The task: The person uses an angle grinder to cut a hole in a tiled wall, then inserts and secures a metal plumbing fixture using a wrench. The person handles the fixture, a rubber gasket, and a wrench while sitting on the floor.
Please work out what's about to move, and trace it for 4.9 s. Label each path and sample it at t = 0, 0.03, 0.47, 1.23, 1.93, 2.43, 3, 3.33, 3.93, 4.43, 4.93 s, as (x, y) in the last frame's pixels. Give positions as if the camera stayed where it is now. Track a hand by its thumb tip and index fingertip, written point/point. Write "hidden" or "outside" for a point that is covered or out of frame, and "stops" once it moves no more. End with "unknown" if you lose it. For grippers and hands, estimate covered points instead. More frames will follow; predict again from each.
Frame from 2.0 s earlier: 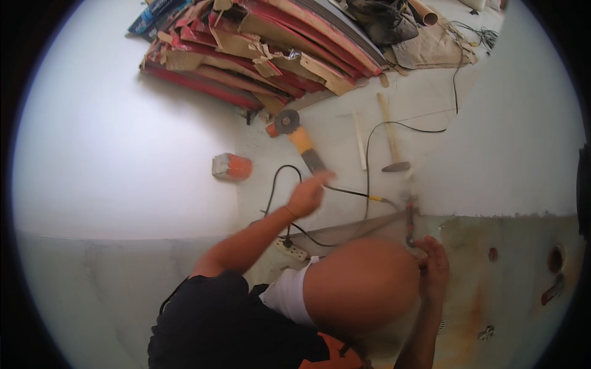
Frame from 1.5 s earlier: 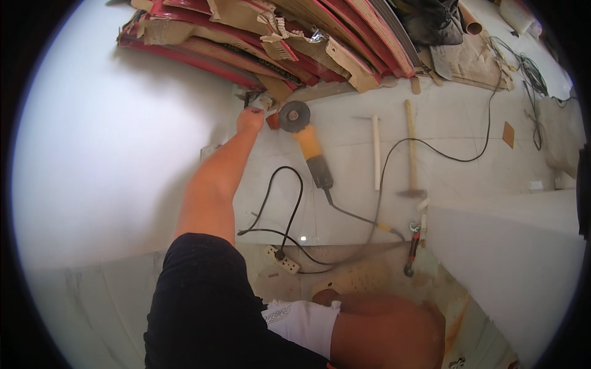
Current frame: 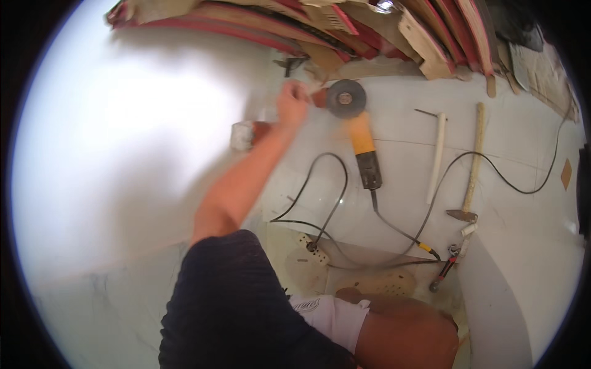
small crumpled plastic packet: (308, 96) (323, 96) (446, 360) outside outside outside outside hidden hidden hidden hidden
left hand: (298, 86)/(297, 87) (309, 98)/(308, 99) (451, 347)/(457, 347) outside outside outside outside outside unknown
right hand: (438, 324)/(438, 321) (438, 323)/(438, 320) (442, 343)/(445, 335) outside outside unknown

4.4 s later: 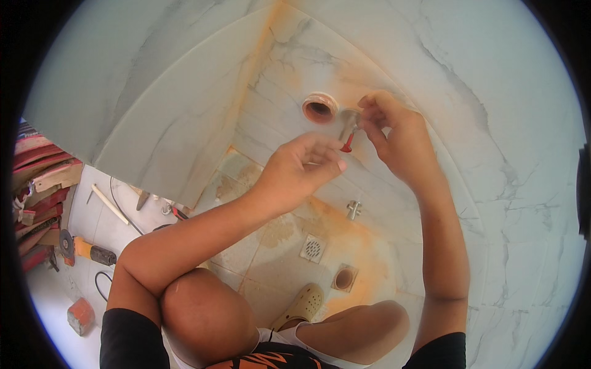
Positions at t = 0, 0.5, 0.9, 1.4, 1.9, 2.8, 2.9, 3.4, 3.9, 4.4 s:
small crumpled plastic packet: hidden hidden hidden hidden hidden hidden hidden (277, 242) (311, 235) hidden
left hand: (342, 167)/(339, 150) (338, 160)/(336, 145) (336, 159)/(335, 146) (348, 120)/(339, 123) (353, 116)/(338, 123) (310, 254)/(323, 249) (311, 252)/(323, 242) (287, 272)/(297, 245) (309, 258)/(313, 239) (311, 267)/(315, 251)
right hand: (368, 122)/(367, 106) (371, 126)/(369, 114) (363, 143)/(364, 128) (369, 129)/(378, 115) (365, 121)/(372, 120) (383, 166)/(386, 134) (307, 243)/(298, 193) outside/(139, 347) (86, 344)/(63, 305) unknown

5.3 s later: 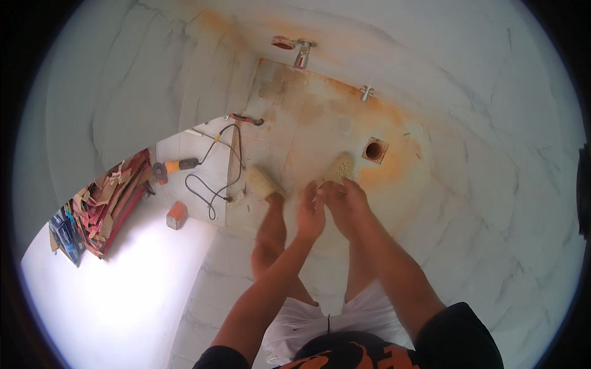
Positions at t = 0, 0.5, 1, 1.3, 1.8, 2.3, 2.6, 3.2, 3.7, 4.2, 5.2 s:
left hand: (325, 197)/(320, 185) (291, 230)/(297, 222) (255, 267)/(258, 257) (257, 280)/(256, 270) (246, 289)/(249, 282) (255, 284)/(259, 279) (243, 279)/(248, 273) (225, 274)/(230, 268) (223, 271)/(224, 262) (214, 265)/(218, 256) (224, 282)/(237, 264)
right hand: (335, 183)/(331, 180) (272, 214)/(280, 205) (310, 209)/(311, 195) (289, 199)/(283, 186) (313, 157)/(306, 146) (295, 164)/(294, 154) (278, 174)/(279, 165) (259, 206)/(259, 195) (235, 243)/(237, 237) (265, 242)/(266, 237) (253, 135)/(256, 131)

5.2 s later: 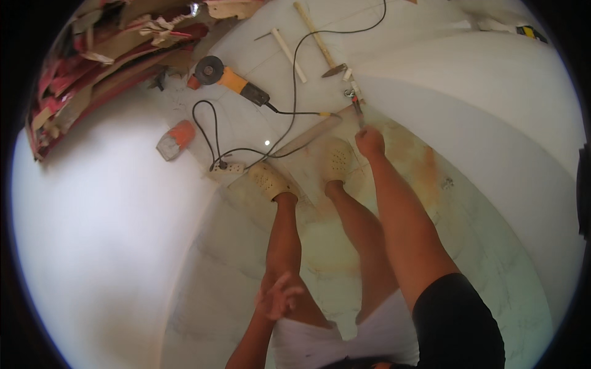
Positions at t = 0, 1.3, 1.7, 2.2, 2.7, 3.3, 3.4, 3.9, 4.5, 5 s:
red and black handled wrench: (357, 110) (340, 86) (339, 87) (347, 62) (339, 85) (270, 156) (272, 175) (303, 191) (297, 180) (296, 194)
wooden-handled hammer: (318, 40) (318, 40) (318, 40) (318, 40) (318, 40) (318, 40) (318, 40) (318, 40) (316, 36) (337, 57)
white pipe with a metal pin: (290, 55) (290, 55) (290, 55) (290, 55) (290, 55) (290, 55) (290, 55) (280, 41) (338, 41) (332, 76)
short white pipe fitting: (350, 79) (349, 75) (347, 76) hidden hidden (278, 159) (276, 178) (292, 178) (311, 178) (308, 199)
left hand: (255, 289)/(286, 273) (235, 286)/(275, 281) unknown
right hand: (357, 134)/(362, 132) (342, 91)/(349, 76) (340, 96)/(347, 81) (338, 80)/(349, 61) (323, 99)/(341, 78) (280, 170)/(278, 137) (282, 155)/(283, 133) (281, 53)/(287, 38) (325, 48)/(349, 35) (325, 92)/(336, 73)

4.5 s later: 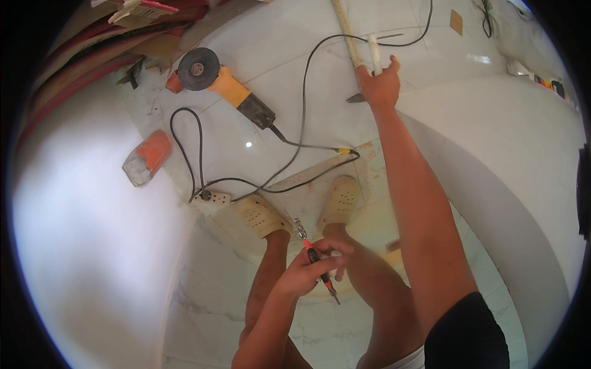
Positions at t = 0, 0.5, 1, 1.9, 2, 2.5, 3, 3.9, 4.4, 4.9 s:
red and black handled wrench: (317, 262) (311, 272) (267, 337) hidden hidden hidden hidden hidden hidden hidden
wooden-handled hammer: (351, 46) (368, 78) (389, 149) hidden hidden hidden hidden hidden hidden hidden
white pipe with a metal pin: (376, 59) (357, 100) (379, 176) hidden hidden hidden hidden hidden hidden hidden
short white pipe fitting: (336, 261) (325, 279) (285, 335) hidden hidden hidden hidden hidden hidden hidden
left hand: (341, 260)/(350, 251) (333, 268)/(340, 260) (293, 328)/(307, 308) unknown
right hand: (361, 65)/(393, 55) (347, 120)/(364, 98) (381, 207)/(393, 191) unknown

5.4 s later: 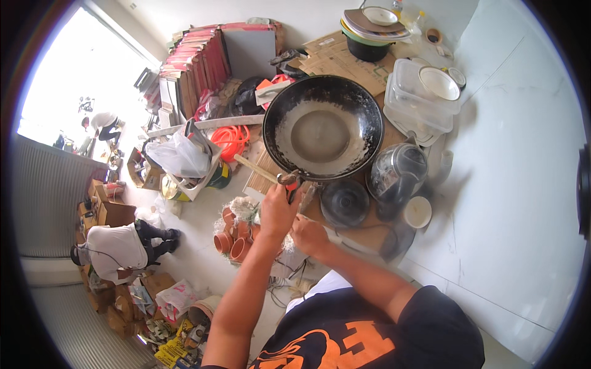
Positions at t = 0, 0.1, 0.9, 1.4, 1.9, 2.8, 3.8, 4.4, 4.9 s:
red and black handled wrench: (291, 189) (292, 179) (256, 188) (295, 171) (284, 175) hidden hidden hidden hidden
white pipe with a metal pin: (329, 233) (332, 237) (303, 174) (298, 179) (302, 184) hidden hidden hidden hidden
left hand: (301, 190)/(290, 181) (301, 181)/(290, 172) (255, 169)/(254, 169) (278, 159)/(277, 166) (207, 319)/(201, 314) (217, 360)/(219, 356) (108, 244)/(113, 246) (85, 214)/(86, 211) (81, 187)/(83, 187)
right hand: (290, 230)/(293, 224) (291, 227)/(293, 220) (292, 172)/(292, 165) (304, 181)/(307, 171) (263, 220)/(263, 215) (219, 296)/(217, 290) (151, 195)/(156, 194) (146, 184)/(151, 181) (110, 169)/(112, 168)

